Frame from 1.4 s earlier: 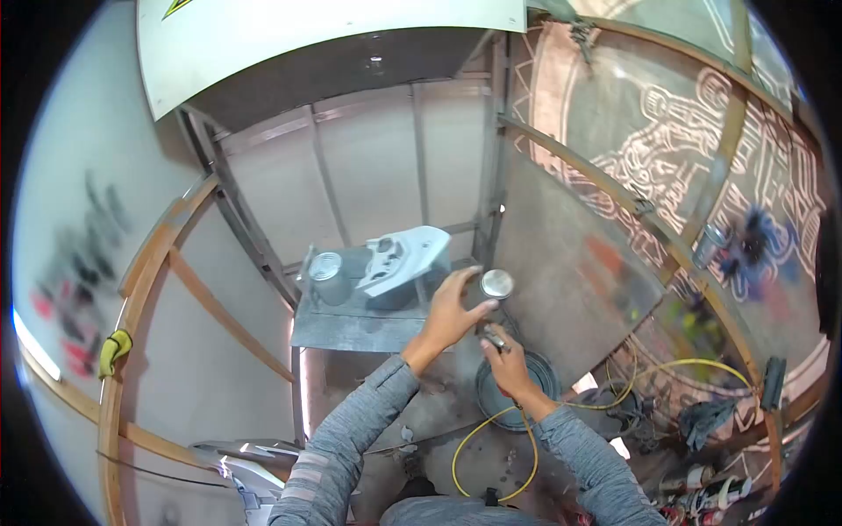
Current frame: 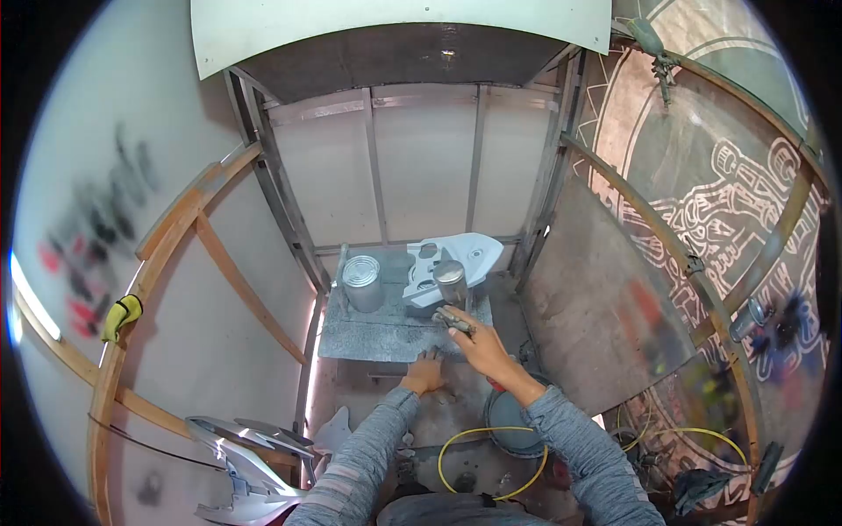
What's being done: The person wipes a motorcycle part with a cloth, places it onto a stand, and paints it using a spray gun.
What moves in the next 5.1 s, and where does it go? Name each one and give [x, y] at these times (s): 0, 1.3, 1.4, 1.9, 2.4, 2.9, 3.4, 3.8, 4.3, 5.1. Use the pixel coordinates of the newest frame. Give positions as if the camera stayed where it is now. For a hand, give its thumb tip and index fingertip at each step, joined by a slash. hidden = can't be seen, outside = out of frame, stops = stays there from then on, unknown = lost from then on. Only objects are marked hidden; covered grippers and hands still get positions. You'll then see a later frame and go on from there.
metal spray gun with paint cup: [453, 309] [465, 291] [463, 289] [450, 292] [436, 320] [443, 327] [462, 288] [429, 317] [425, 300] [389, 266]
gray rotating painting stand: [401, 310] [406, 329] [401, 326] [401, 319] [405, 316] [406, 313] [400, 315] [399, 312] [392, 310] [382, 314]
left hand: [444, 382]/[440, 357] [407, 400]/[393, 373] [410, 397]/[396, 371] [401, 406]/[379, 379] [372, 410]/[350, 375] [368, 409]/[350, 373] [361, 405]/[344, 370] [350, 391]/[332, 358] [339, 377]/[323, 345] [352, 394]/[338, 368]
right hand: [455, 330]/[450, 308] [465, 313]/[457, 288] [461, 311]/[456, 287] [450, 309]/[448, 285] [439, 338]/[432, 317] [442, 344]/[440, 320] [452, 311]/[455, 286] [428, 337]/[426, 316] [417, 321]/[419, 298] [386, 284]/[385, 266]

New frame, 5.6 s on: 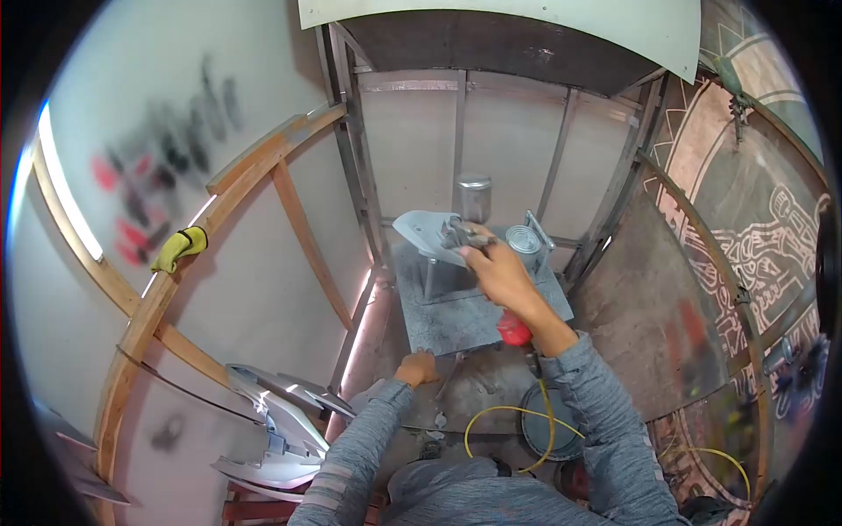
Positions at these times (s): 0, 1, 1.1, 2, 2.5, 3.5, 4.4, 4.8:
metal spray gun with paint cup: [468, 230] [479, 195] [463, 195] [521, 229] [573, 246] [544, 201] [558, 223] [571, 219]
left hand: [435, 378]/[426, 356] [441, 378]/[432, 361] [443, 380]/[434, 361] [436, 371]/[426, 357] [420, 361]/[411, 341] [452, 358]/[453, 328] [423, 343]/[418, 305] [420, 337]/[410, 301]
right hand: [468, 251]/[467, 230] [470, 211]/[470, 192] [459, 217]/[455, 200] [522, 250]/[516, 234] [567, 262]/[566, 245] [536, 210]/[539, 197] [556, 235]/[556, 221] [562, 236]/[563, 220]

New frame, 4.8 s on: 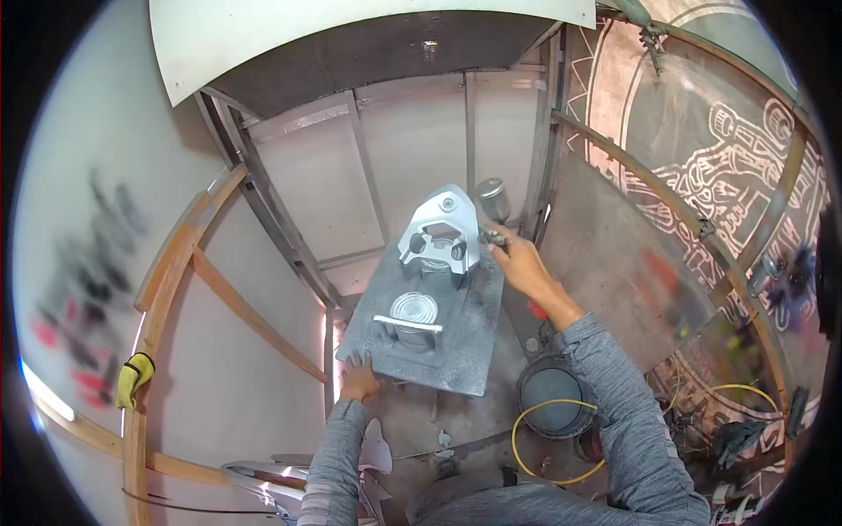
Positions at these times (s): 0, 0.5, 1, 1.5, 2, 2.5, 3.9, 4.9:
metal spray gun with paint cup: [495, 229] [539, 246] [549, 280] [557, 280] [569, 296] [582, 190] [533, 216] [510, 285]
gray rotating painting stand: [425, 313] [433, 314] [437, 310] [438, 318] [441, 317] [441, 315] [435, 319] [439, 328]
left hand: [384, 385]/[363, 353] [462, 406]/[453, 381] [450, 411]/[432, 384] [427, 409]/[405, 381] [411, 402]/[385, 375] [407, 397]/[380, 373] [472, 399]/[462, 366] [437, 419]/[410, 392]
right hand: [490, 251]/[487, 232] [534, 260]/[534, 238] [544, 301]/[541, 278] [558, 301]/[549, 277] [573, 312]/[564, 288] [580, 204]/[577, 185] [532, 238]/[525, 221] [523, 310]/[507, 296]

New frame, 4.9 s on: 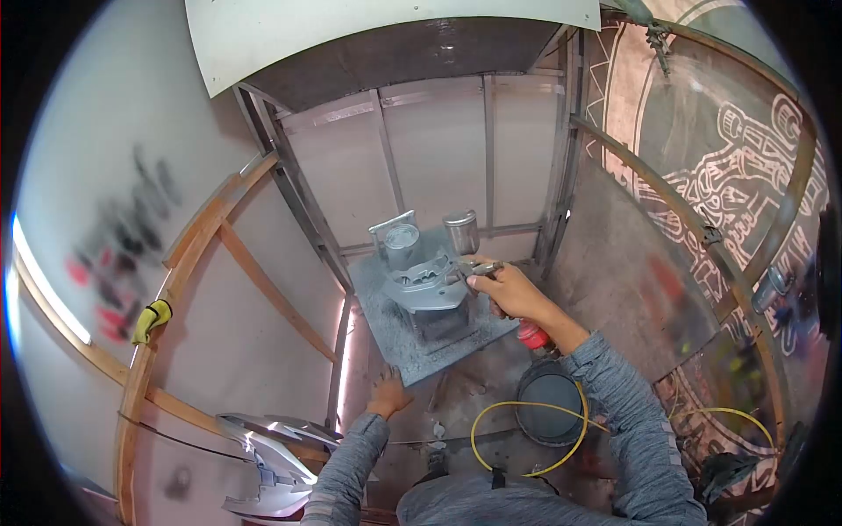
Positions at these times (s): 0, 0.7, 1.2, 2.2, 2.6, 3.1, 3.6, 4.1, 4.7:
metal spray gun with paint cup: [468, 262] [478, 245] [348, 256] [419, 314] [533, 284] [485, 279] [546, 205] [502, 268] [531, 247]
left hand: [414, 395]/[394, 366] [381, 372]/[360, 347] [409, 392]/[396, 359] [423, 405]/[413, 374] [441, 421]/[435, 385] unknown
right hand: [477, 285]/[468, 273] [478, 266]/[473, 245] [346, 277]/[342, 254] [425, 343]/[417, 309] [528, 308]/[522, 278] [490, 305]/[483, 282] [546, 223]/[543, 206] [516, 289]/[497, 268] [530, 265]/[525, 242]

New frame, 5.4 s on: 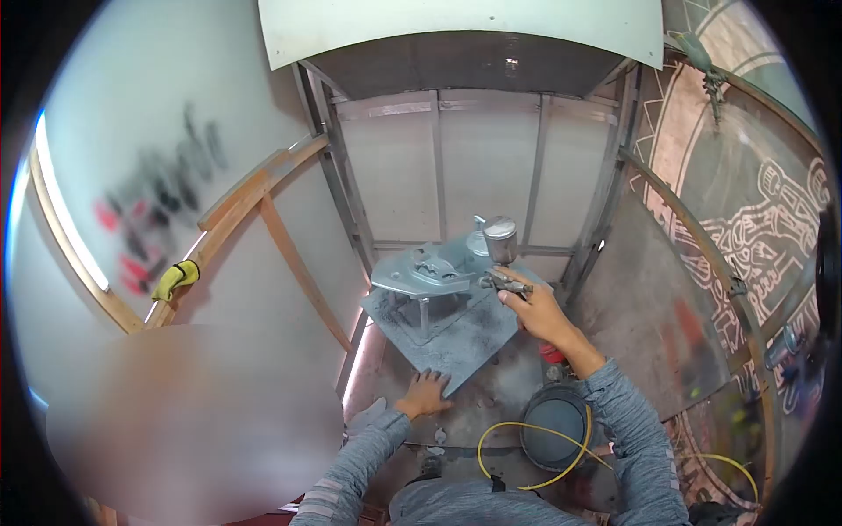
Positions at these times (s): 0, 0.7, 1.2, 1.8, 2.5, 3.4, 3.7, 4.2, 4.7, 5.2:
metal spray gun with paint cup: [503, 271] [444, 197] [435, 207] [519, 279] [544, 377] [513, 451] [498, 462] [600, 485] [650, 499] [654, 508]
left hand: [450, 404]/[447, 374] [392, 366]/[377, 336] [387, 355]/[373, 323] [398, 372]/[378, 341] [450, 420]/[435, 381] [488, 459]/[490, 445] [469, 450]/[470, 440] [611, 476]/[617, 447] [638, 500]/[651, 476] [623, 520]/[640, 505]
right hand: [504, 295]/[497, 271] [435, 207]/[434, 200] [437, 221]/[432, 208] [511, 299]/[511, 279] [532, 393]/[534, 372] [504, 465]/[512, 442] [490, 474]/[497, 453] [572, 493]/[584, 479] [620, 503]/[628, 495] [631, 514]/[637, 510]

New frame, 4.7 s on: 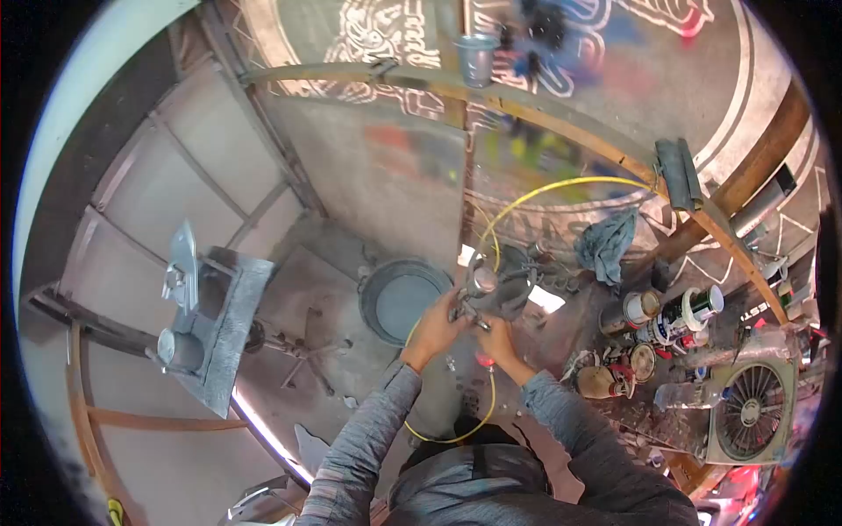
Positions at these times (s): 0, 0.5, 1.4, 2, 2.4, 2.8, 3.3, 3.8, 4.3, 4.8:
metal spray gun with paint cup: [479, 306] [528, 288] [503, 286] hidden hidden hidden hidden hidden hidden hidden
left hand: [469, 318]/[457, 287] [511, 325]/[510, 299] [346, 374]/[331, 360] [230, 388]/[210, 376] [217, 409]/[195, 398] [233, 415]/[209, 401] [212, 391]/[192, 393] [216, 391]/[192, 392] stops
right hand: [473, 325]/[473, 311] [520, 308]/[523, 299] [449, 339]/[452, 315] [245, 374]/[231, 353] [250, 361]/[234, 340] [257, 347]/[238, 328] [193, 286]/[185, 271] [188, 282]/[180, 253] stops

